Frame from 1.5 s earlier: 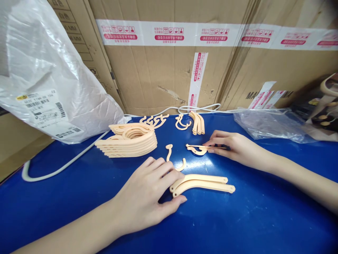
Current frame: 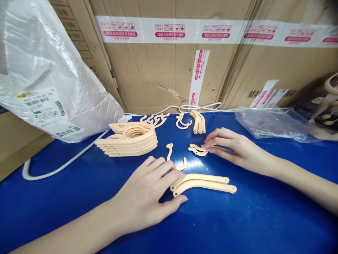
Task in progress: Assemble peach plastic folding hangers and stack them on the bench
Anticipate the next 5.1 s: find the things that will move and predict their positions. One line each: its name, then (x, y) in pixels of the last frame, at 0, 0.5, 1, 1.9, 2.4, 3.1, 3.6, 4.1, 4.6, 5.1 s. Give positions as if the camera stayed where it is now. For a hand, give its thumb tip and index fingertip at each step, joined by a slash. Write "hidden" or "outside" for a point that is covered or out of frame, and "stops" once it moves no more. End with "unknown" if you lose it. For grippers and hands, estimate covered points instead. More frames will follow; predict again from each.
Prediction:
peach plastic hanger hook: (171, 158) (171, 158) (173, 157) (204, 135) (196, 146) (197, 149) (198, 152) (199, 149) stops
peach curved hanger arm: (204, 184) (204, 184) (204, 184) (205, 185) (228, 216) (163, 186) (154, 168) (160, 169) (177, 171) (165, 170)
left hand: (184, 195)/(184, 183) (185, 194)/(183, 176) (173, 172)/(174, 170) (188, 199)/(184, 197) (188, 192)/(183, 192) (176, 170)/(176, 180) (174, 173)/(174, 179) (182, 182)/(182, 178) (180, 177)/(185, 163) (174, 176)/(188, 163)
right hand: (213, 151)/(203, 151) (211, 170)/(203, 167) (212, 168)/(204, 167) (197, 149)/(201, 160) (191, 153)/(184, 162) (192, 159)/(189, 164) (193, 165)/(191, 165) (194, 161)/(199, 153) (194, 157)/(192, 146) (195, 157)/(193, 146)

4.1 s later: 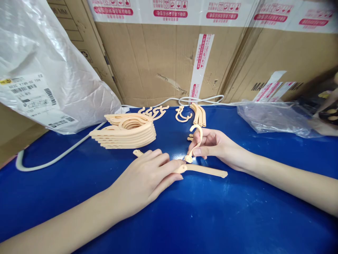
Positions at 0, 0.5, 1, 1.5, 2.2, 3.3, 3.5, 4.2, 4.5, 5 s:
peach plastic hanger hook: (199, 142) (197, 141) (197, 141) (198, 142) (196, 141) (196, 140) (198, 139) (199, 140) (195, 146) (175, 137)
peach curved hanger arm: (157, 162) (175, 163) (162, 162) (161, 164) (159, 165) (156, 165) (157, 164) (154, 165) (148, 175) (154, 182)
peach curved hanger arm: (200, 169) (200, 169) (200, 169) (200, 169) (200, 169) (200, 169) (200, 169) (200, 169) (199, 169) (185, 165)
left hand: (179, 175)/(180, 171) (178, 170)/(183, 155) (171, 169)/(186, 156) (169, 168)/(188, 153) (170, 170)/(185, 156) (168, 169)/(184, 156) (169, 169)/(184, 156) (172, 169)/(179, 155) (174, 168)/(176, 173) (174, 163)/(176, 155)
right hand: (192, 153)/(199, 145) (193, 149)/(191, 138) (194, 150)/(193, 138) (195, 150)/(198, 141) (193, 150)/(184, 133) (193, 150)/(182, 126) (194, 151)/(184, 124) (191, 152)/(185, 128) (186, 179)/(183, 161) (192, 163)/(186, 165)

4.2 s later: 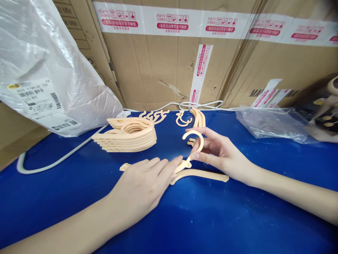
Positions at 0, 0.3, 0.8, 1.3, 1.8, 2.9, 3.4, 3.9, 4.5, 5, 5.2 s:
peach plastic hanger hook: (199, 145) (195, 151) (176, 142) (175, 145) (181, 152) (185, 154) (185, 156) (190, 159) (192, 166) (185, 164) (185, 163)
peach curved hanger arm: (156, 169) (149, 178) (155, 185) (150, 191) (153, 200) (155, 199) (154, 201) (160, 199) (145, 192) stops
peach curved hanger arm: (200, 173) (199, 173) (185, 169) (204, 166) (209, 170) (212, 173) (211, 177) (209, 178) (205, 173) (192, 163) (191, 163)
left hand: (173, 174)/(180, 159) (175, 173)/(177, 177) (175, 167)/(177, 160) (174, 161)/(180, 170) (183, 172)/(188, 172) (185, 176)/(191, 176) (186, 177)/(191, 181) (186, 178)/(183, 200) (180, 196)/(185, 183) (181, 200)/(180, 188) (183, 201)/(181, 189)
right hand: (192, 157)/(186, 134) (186, 184)/(184, 165) (192, 167)/(186, 169) (190, 177)/(192, 171) (188, 181)/(197, 178) (189, 187)/(197, 181) (188, 193)/(194, 185) (188, 193)/(198, 189) (189, 202)/(202, 170) (193, 202)/(186, 166) (194, 199)/(186, 175)

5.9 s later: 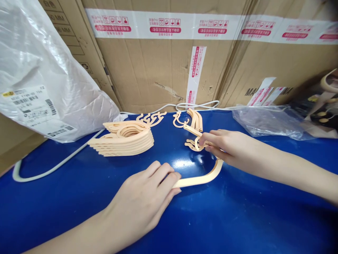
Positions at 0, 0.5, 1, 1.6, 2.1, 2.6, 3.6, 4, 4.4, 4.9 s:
peach plastic hanger hook: (198, 145) (190, 163) (196, 154) (204, 149) (205, 147) (205, 145) (203, 139) (200, 143) stops
peach curved hanger arm: (196, 181) (198, 190) (205, 183) (212, 167) (205, 168) (201, 174) (194, 171) (194, 169) (194, 170) (193, 173)
peach curved hanger arm: (201, 135) (191, 152) (195, 144) (203, 142) (208, 143) (209, 143) (206, 134) (202, 137) stops
small peach hanger clip: (192, 142) (191, 164) (195, 159) (192, 157) (184, 165) (180, 171) (161, 159) (168, 166) (169, 168) (171, 182)
small peach hanger clip: (192, 147) (179, 159) (179, 160) (169, 160) (164, 157) (157, 159) (143, 165) stops
left hand: (177, 188)/(180, 182) (183, 201)/(195, 183) (194, 245)/(203, 181) (189, 207)/(190, 179) (185, 198)/(187, 166) (179, 191)/(183, 169) (159, 176)/(165, 168) (151, 171)/(167, 156) (162, 168)/(168, 160) (181, 188)/(173, 174)
right hand: (206, 147)/(203, 149) (198, 160)/(194, 169) (204, 149)/(203, 158) (214, 143)/(211, 152) (194, 171)/(186, 167) (196, 182)/(202, 182) (190, 178)/(184, 171) (189, 176)/(183, 170) (192, 177)/(193, 176) (192, 178)/(186, 171)

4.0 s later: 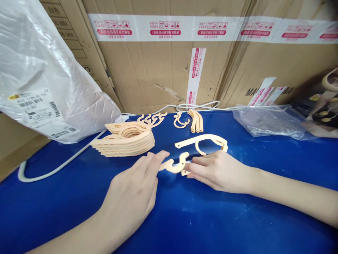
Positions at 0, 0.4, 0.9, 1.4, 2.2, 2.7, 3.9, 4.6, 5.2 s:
peach plastic hanger hook: (201, 143) (198, 143) (199, 144) (198, 149) (196, 150) (196, 151) (195, 147) stops
peach curved hanger arm: (194, 169) (195, 170) (193, 173) (188, 178) (188, 182) (188, 184) (186, 174) (186, 176) (187, 177)
peach curved hanger arm: (202, 137) (200, 137) (200, 137) (200, 142) (198, 143) (198, 144) (198, 140) (197, 141) (196, 143)
small peach hanger clip: (169, 166) (170, 168) (172, 182) (175, 188) (175, 182) (173, 186) (169, 177) (169, 178) (169, 181)
left hand: (152, 171)/(168, 156) (162, 168)/(169, 161) (182, 188)/(174, 174) (170, 187)/(168, 194) (171, 187)/(176, 183) (179, 194)/(170, 182) (174, 179)/(161, 185) (176, 182)/(164, 185) (177, 186)/(161, 187)
right hand: (190, 176)/(184, 170) (193, 177)/(194, 176) (192, 178)/(186, 171) (191, 182)/(176, 169) (191, 184)/(183, 173) (192, 186)/(188, 175) (188, 179)/(192, 175) (188, 181)/(190, 176) (188, 183)/(195, 180)

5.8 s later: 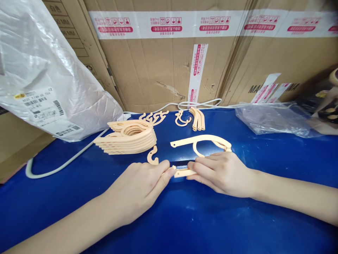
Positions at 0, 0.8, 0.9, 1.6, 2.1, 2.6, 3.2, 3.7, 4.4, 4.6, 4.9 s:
small peach hanger clip: (173, 168) (172, 168) (172, 169) (173, 173) (171, 176) stops
left hand: (172, 171)/(164, 183) (172, 173)/(167, 182) (172, 173)/(168, 179) (178, 178)/(165, 181) (178, 179)/(166, 183) (177, 177)/(167, 184) (178, 181)/(165, 183) (177, 177)/(164, 182) (175, 179)/(164, 181) stops

